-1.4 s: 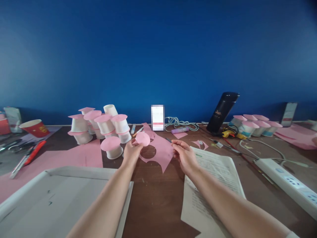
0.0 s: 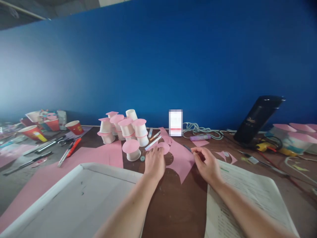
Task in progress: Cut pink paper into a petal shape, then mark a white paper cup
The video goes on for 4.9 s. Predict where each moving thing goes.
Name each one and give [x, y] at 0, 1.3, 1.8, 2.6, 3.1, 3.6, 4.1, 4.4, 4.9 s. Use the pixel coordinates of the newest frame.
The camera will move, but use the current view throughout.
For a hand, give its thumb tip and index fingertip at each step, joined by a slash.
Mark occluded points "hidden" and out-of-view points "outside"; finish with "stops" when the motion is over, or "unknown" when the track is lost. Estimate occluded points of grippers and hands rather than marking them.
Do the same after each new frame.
white paper cup: [131, 114] [131, 114] [131, 114] [131, 114] [132, 113] [133, 105] [134, 95] [159, 91] [176, 144]
left hand: [160, 155]/[163, 151] [167, 157]/[170, 156] [171, 157]/[174, 152] [166, 128]/[170, 125] [138, 107]/[130, 104] unknown
right hand: [195, 153]/[192, 150] [194, 155]/[190, 153] [192, 158]/[189, 155] [190, 157]/[187, 156] [189, 158]/[186, 157] [189, 158]/[185, 156] [189, 158]/[185, 157] [191, 158]/[187, 156] [204, 152]/[200, 148]

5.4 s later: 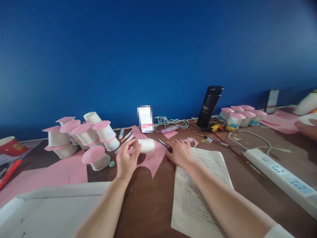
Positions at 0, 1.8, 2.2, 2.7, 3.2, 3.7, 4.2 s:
white paper cup: [146, 146] [150, 151] [150, 150] [152, 150] [152, 157] [153, 151] [153, 148]
white marker pen: [125, 143] [125, 143] [125, 143] [125, 143] [125, 143] [124, 142] [161, 127]
left hand: [140, 146]/[136, 141] [154, 176]/[154, 184] [150, 152]/[145, 141] [154, 154]/[147, 146] [151, 156]/[148, 148] [153, 155]/[147, 145] [154, 153]/[146, 144]
right hand: [167, 150]/[166, 145] [155, 152]/[159, 138] [158, 149]/[161, 138] [162, 145]/[159, 138] [128, 142]/[126, 142] [129, 138]/[126, 137] [157, 130]/[157, 128]

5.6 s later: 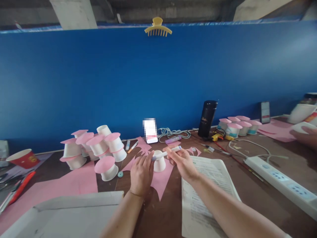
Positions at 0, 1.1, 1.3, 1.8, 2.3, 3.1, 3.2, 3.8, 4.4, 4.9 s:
white paper cup: [159, 163] [159, 163] [159, 163] [158, 156] [164, 153] [150, 152] stops
white marker pen: [168, 152] [187, 138] [174, 150] [167, 154] [176, 147] [173, 160] [173, 158] [171, 162] stops
small lavender marker cap: [155, 158] [144, 153] [142, 156] hidden hidden hidden hidden hidden hidden hidden
left hand: [153, 160]/[154, 151] [143, 155]/[141, 155] [143, 157]/[142, 154] [146, 157]/[144, 150] [149, 152]/[156, 159] [151, 155]/[152, 156] [152, 156]/[153, 156] [145, 155]/[156, 156] [152, 156]/[155, 156] [145, 155]/[150, 157]
right hand: [167, 150]/[164, 152] [184, 134]/[181, 136] [165, 153]/[167, 145] [158, 158]/[163, 146] [170, 150]/[171, 141] [165, 162]/[162, 154] [163, 163]/[163, 153] [164, 162]/[162, 159] stops

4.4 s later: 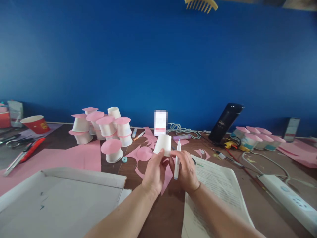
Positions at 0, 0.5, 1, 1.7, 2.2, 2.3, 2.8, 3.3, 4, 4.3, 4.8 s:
white marker pen: [177, 160] [178, 161] [180, 159] [182, 166] [181, 168] [184, 168] [184, 166] stops
left hand: [163, 149]/[166, 150] [155, 147]/[160, 150] [163, 150]/[166, 152] [158, 149]/[160, 148] [161, 151]/[161, 151] [162, 151]/[161, 151] [166, 152]/[164, 152] stops

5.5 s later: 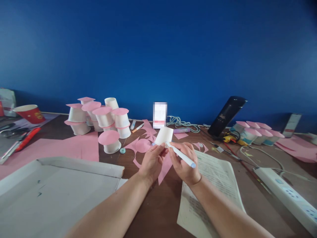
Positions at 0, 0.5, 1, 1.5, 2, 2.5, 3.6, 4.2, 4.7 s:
white marker pen: [182, 155] [181, 156] [180, 156] [180, 157] [189, 153] [186, 155] stops
right hand: [171, 149]/[170, 145] [170, 150]/[170, 146] [170, 151]/[168, 147] [169, 152]/[167, 149] [178, 146]/[177, 141] [174, 148]/[172, 144] stops

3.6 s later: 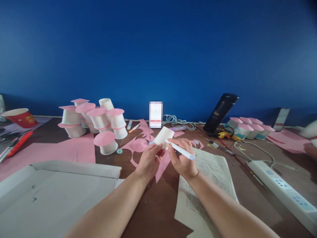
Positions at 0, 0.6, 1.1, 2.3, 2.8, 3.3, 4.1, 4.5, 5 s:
white marker pen: [181, 151] [181, 150] [181, 151] [181, 151] [181, 151] [179, 150] [184, 140] [186, 142] [184, 147]
left hand: [164, 143]/[162, 144] [162, 143]/[160, 143] [161, 143]/[160, 143] [157, 142]/[156, 142] [156, 142]/[154, 142] [155, 142]/[153, 142] [157, 143]/[155, 144] [166, 147]/[165, 146] [159, 144]/[157, 144]
right hand: [170, 145]/[168, 141] [170, 145]/[168, 141] [170, 146]/[168, 142] [170, 146]/[168, 142] [170, 146]/[168, 142] [169, 146]/[168, 142] [177, 135]/[176, 131] [177, 134]/[176, 132] [175, 143]/[173, 138]

